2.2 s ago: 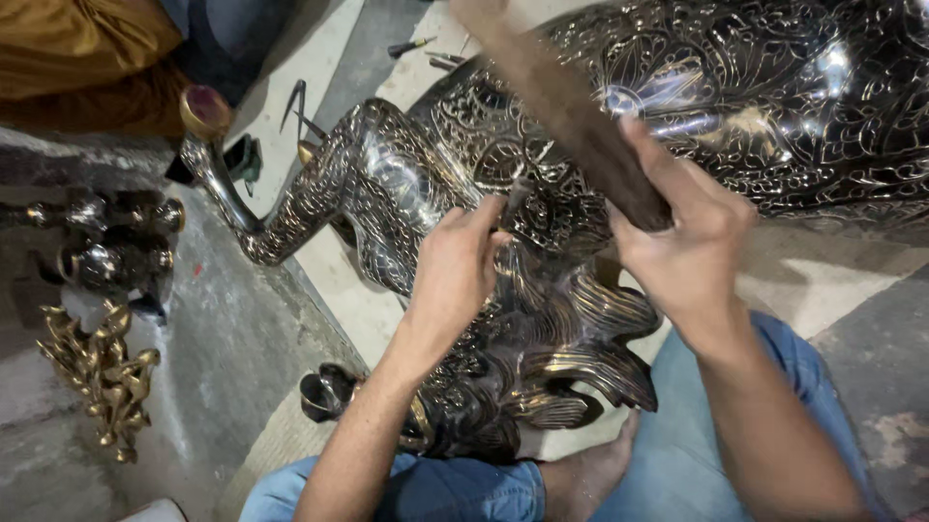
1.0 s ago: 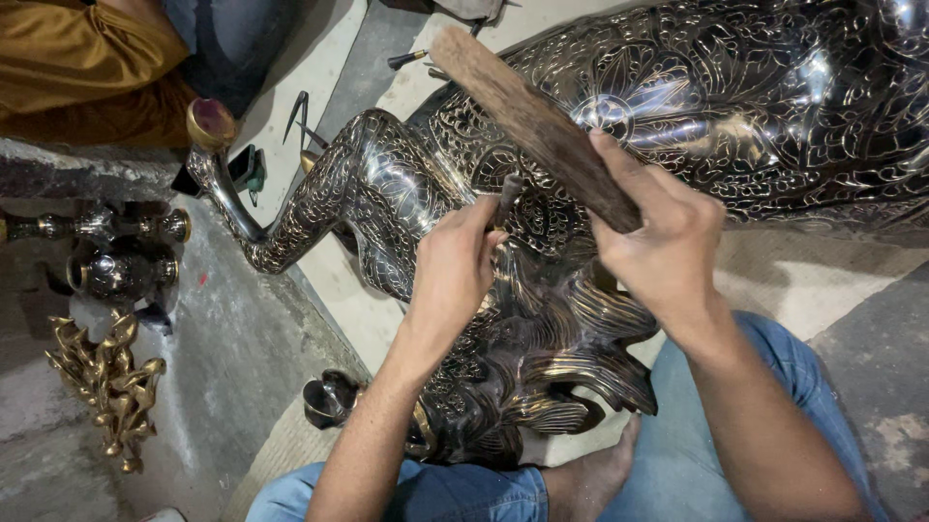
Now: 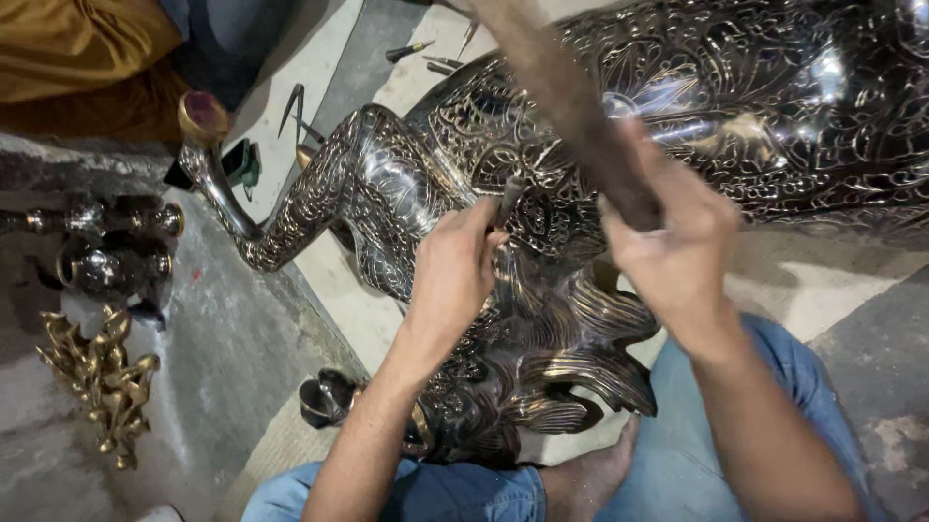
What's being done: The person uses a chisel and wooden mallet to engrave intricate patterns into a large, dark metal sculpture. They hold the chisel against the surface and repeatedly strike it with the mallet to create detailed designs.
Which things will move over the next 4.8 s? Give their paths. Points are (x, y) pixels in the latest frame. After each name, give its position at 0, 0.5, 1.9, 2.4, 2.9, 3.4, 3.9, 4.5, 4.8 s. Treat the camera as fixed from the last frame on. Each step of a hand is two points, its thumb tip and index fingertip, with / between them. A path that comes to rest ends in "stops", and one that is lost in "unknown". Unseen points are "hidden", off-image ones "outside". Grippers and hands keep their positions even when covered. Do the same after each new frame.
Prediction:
wooden stick mallet: (569, 101) (552, 123) (536, 185) (548, 185) (570, 153) (537, 169) (533, 145) (502, 190) (519, 193)
small metal chisel: (508, 200) (512, 207) (509, 223) (511, 224) (517, 217) (497, 216) (472, 217) (484, 228) (494, 226)
left hand: (501, 231)/(494, 218) (502, 234)/(503, 212) (502, 247)/(497, 236) (503, 248)/(504, 231) (506, 243)/(503, 231) (510, 244)/(492, 222) (489, 235)/(475, 217) (498, 238)/(493, 226) (504, 243)/(501, 225)
right hand: (618, 208)/(614, 142) (607, 190)/(625, 129) (623, 233)/(588, 171) (633, 238)/(610, 167) (633, 229)/(609, 174) (616, 241)/(599, 164) (599, 215)/(617, 158) (590, 230)/(578, 162) (611, 247)/(582, 172)

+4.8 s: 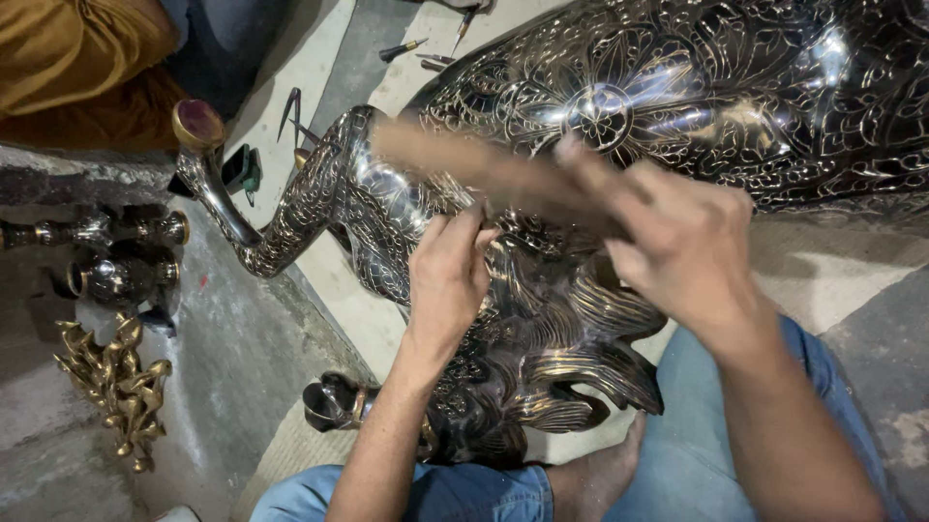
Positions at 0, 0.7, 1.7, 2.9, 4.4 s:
wooden stick mallet: (501, 177) (556, 115) (542, 154) (511, 191) (510, 202)
small metal chisel: (479, 213) (494, 210) (496, 215) (485, 224) (483, 237)
left hand: (490, 230)/(486, 212) (487, 235)/(488, 204) (490, 236)/(491, 210) (481, 248)/(486, 216) (481, 256)/(486, 242)
right hand: (601, 231)/(563, 151) (610, 212)/(580, 139) (597, 221)/(602, 140) (634, 245)/(579, 162) (632, 240)/(581, 194)

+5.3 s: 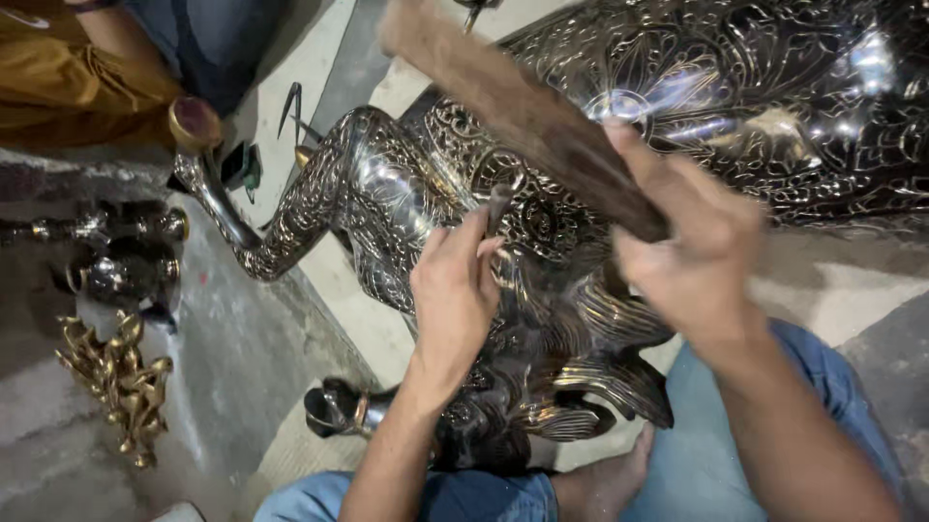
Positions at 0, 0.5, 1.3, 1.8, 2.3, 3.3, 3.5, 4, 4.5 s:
wooden stick mallet: (528, 119) (555, 135) (516, 186) (519, 160) (512, 153) (512, 144) (546, 142) (532, 143) (529, 152)
small metal chisel: (495, 210) (494, 218) (491, 232) (497, 218) (499, 231) (503, 206) (503, 204) (509, 207) (477, 194)
left hand: (487, 243)/(488, 209) (490, 247)/(490, 214) (495, 248)/(493, 222) (501, 245)/(494, 228) (496, 249)/(496, 225) (504, 231)/(488, 222) (499, 233)/(495, 212) (505, 233)/(499, 209) (492, 229)/(476, 202)
right hand: (639, 217)/(591, 148) (638, 209)/(624, 136) (633, 236)/(587, 171) (646, 226)/(608, 150) (640, 219)/(577, 165) (588, 204)/(587, 133) (621, 193)/(618, 123) (638, 218)/(600, 143) (631, 225)/(590, 148)

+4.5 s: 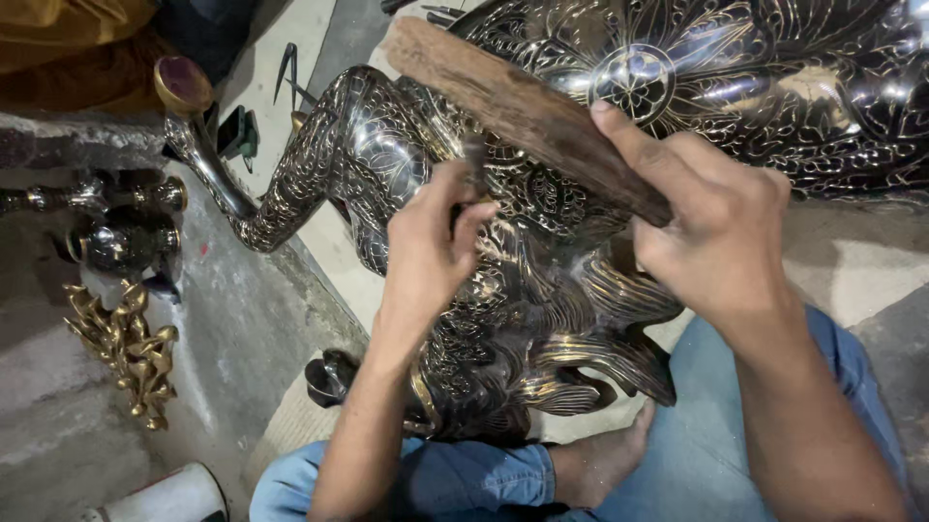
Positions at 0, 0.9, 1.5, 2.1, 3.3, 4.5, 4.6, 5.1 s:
wooden stick mallet: (531, 117) (550, 112) (568, 110) (575, 97) (647, 85) (548, 139) (573, 101) (580, 109)
small metal chisel: (475, 164) (522, 176) (527, 169) (524, 169) (528, 169) (526, 178) (530, 166) (531, 160)
left hand: (491, 202)/(473, 173) (515, 206)/(512, 176) (509, 203)/(509, 177) (510, 201)/(506, 175) (509, 199)/(516, 167) (508, 199)/(510, 180) (508, 201)/(513, 168) (509, 198)/(517, 164)
right hand: (640, 199)/(599, 112) (667, 192)/(632, 99) (667, 194)/(636, 100) (654, 187)/(638, 102) (673, 181)/(662, 100) (678, 201)/(656, 117) (669, 199)/(660, 108) (677, 197)/(681, 96)

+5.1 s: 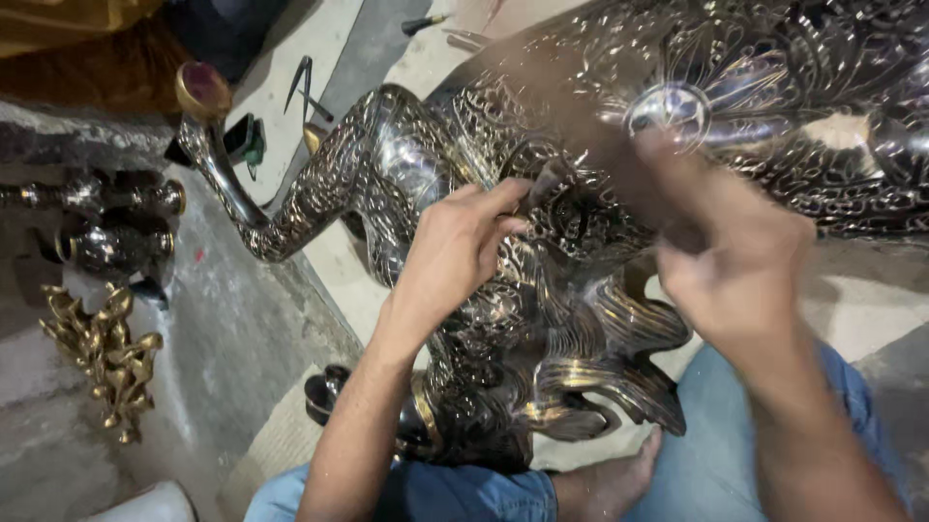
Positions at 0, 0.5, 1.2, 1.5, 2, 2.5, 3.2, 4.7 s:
wooden stick mallet: (595, 138) (580, 162) (619, 121) (661, 117) (585, 168) (603, 131) (577, 160) (633, 106)
small metal chisel: (541, 184) (538, 194) (538, 187) (542, 186) (534, 191) (537, 186) (532, 190) (523, 210)
left hand: (517, 220)/(528, 187) (519, 223)/(527, 192) (518, 223)/(525, 186) (521, 223)/(525, 188) (522, 223)/(526, 187) (518, 219)/(525, 186) (519, 222)/(520, 187) (508, 244)/(513, 201)
right hand: (686, 228)/(697, 132) (691, 245)/(646, 162) (684, 223)/(690, 130) (697, 208)/(717, 116) (683, 226)/(658, 152) (690, 235)/(690, 144) (681, 248)/(659, 155) (697, 267)/(633, 161)

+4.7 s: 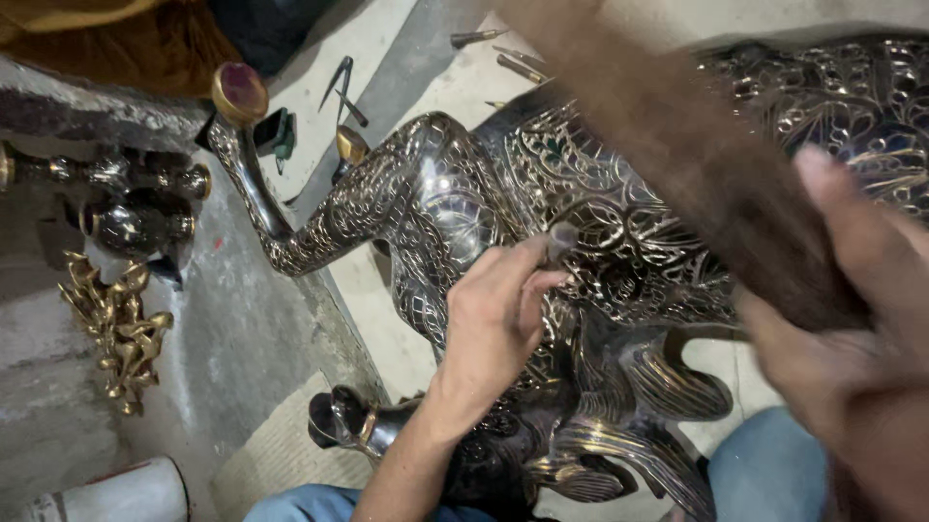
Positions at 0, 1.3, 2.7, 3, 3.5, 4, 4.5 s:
wooden stick mallet: (694, 152) (536, 242) (584, 214) (608, 157) (632, 139) (708, 132) (659, 184)
left hand: (537, 278)/(549, 235) (531, 280)/(544, 268) (547, 268)/(552, 242) (550, 268)/(558, 231) (554, 273)/(556, 242) (553, 269)/(559, 240) (553, 265)/(560, 236)
right hand: (743, 333)/(689, 214) (718, 265)/(659, 225) (733, 283)/(687, 205) (734, 286)/(714, 187) (735, 270)/(710, 191) (751, 255)/(739, 174) (748, 255)/(753, 165)

